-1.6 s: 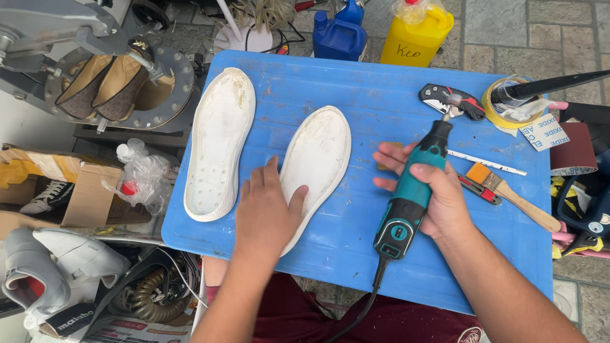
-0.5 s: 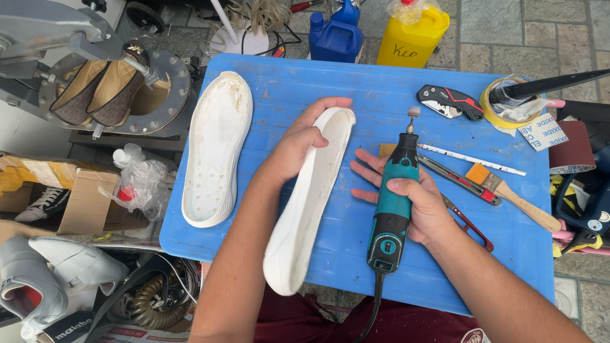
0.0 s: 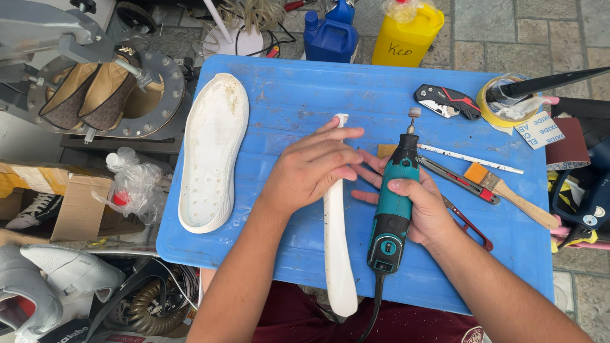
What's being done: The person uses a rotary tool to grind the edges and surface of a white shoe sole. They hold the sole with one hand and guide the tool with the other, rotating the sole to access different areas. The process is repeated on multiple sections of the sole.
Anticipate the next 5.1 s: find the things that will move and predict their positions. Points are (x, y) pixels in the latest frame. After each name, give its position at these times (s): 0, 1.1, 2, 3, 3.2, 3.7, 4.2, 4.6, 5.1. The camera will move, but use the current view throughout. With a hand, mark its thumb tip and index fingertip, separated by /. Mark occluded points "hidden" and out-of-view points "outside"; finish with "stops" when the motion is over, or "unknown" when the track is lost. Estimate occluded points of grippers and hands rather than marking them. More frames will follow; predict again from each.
white shoe sole: (336, 215) (290, 227) (288, 233) (292, 234) stops
teal and black rotary tool: (396, 202) (436, 206) (403, 199) (402, 199) (403, 199) (398, 207) stops
left hand: (360, 182)/(355, 164) (306, 152)/(307, 173) (321, 170)/(317, 184) (321, 177)/(320, 184) (321, 177)/(321, 184) stops
right hand: (390, 184)/(381, 163) (405, 220)/(410, 176) (385, 214)/(380, 168) (387, 216)/(383, 167) (390, 215)/(382, 165) (381, 220)/(370, 172) (384, 221)/(371, 174) stops

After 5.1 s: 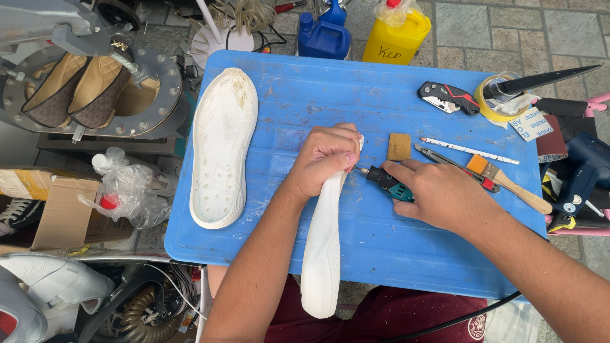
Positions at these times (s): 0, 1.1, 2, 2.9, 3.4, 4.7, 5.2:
left hand: (353, 162)/(346, 169) (352, 160)/(345, 169) (354, 169)/(344, 173) (352, 169)/(344, 171) (351, 172)/(344, 173) (360, 178)/(348, 176) (357, 176)/(349, 176)

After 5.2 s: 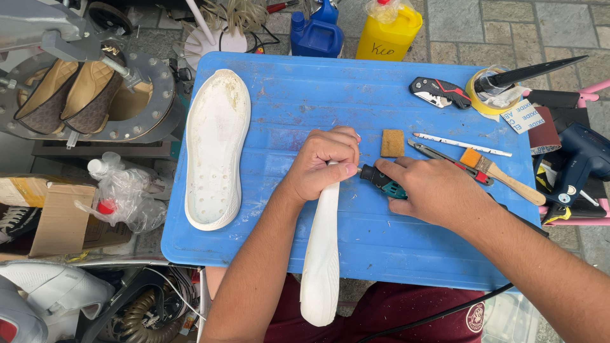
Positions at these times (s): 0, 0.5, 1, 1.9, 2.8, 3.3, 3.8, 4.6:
left hand: (353, 175)/(345, 175) (351, 173)/(344, 173) (348, 170)/(342, 173) stops
right hand: (395, 208)/(377, 161) (394, 210)/(376, 161) (392, 210)/(375, 162) (392, 209)/(377, 160) (391, 212)/(374, 167) (391, 213)/(375, 167) (392, 213)/(374, 167) (393, 215)/(371, 173)

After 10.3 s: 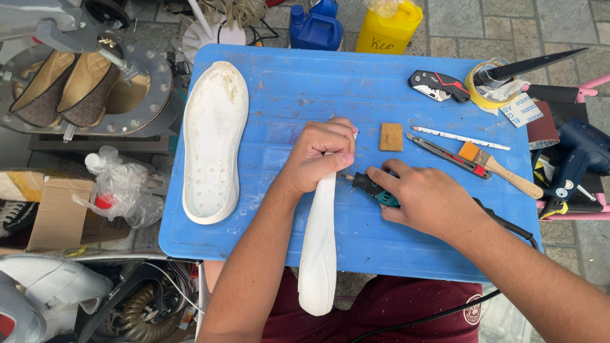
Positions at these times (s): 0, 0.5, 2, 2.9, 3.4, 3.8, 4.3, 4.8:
teal and black rotary tool: (396, 200) (397, 201) (403, 187) (397, 206) stops
right hand: (388, 215)/(368, 170) (389, 215)/(369, 171) (394, 205)/(375, 158) (390, 221)/(369, 175) stops

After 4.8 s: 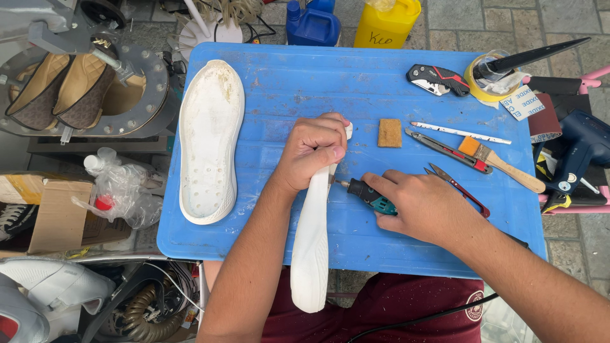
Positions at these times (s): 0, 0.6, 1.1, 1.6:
white shoe sole: (314, 212) (298, 211) (324, 191) (328, 195)
teal and black rotary tool: (393, 208) (415, 205) (422, 204) (417, 192)
left hand: (341, 157)/(332, 161) (333, 156)/(343, 106) (332, 147)/(349, 117) (360, 149)/(358, 144)
right hand: (383, 219)/(364, 175) (394, 220)/(381, 171) (401, 217)/(389, 170) (400, 205)/(387, 157)

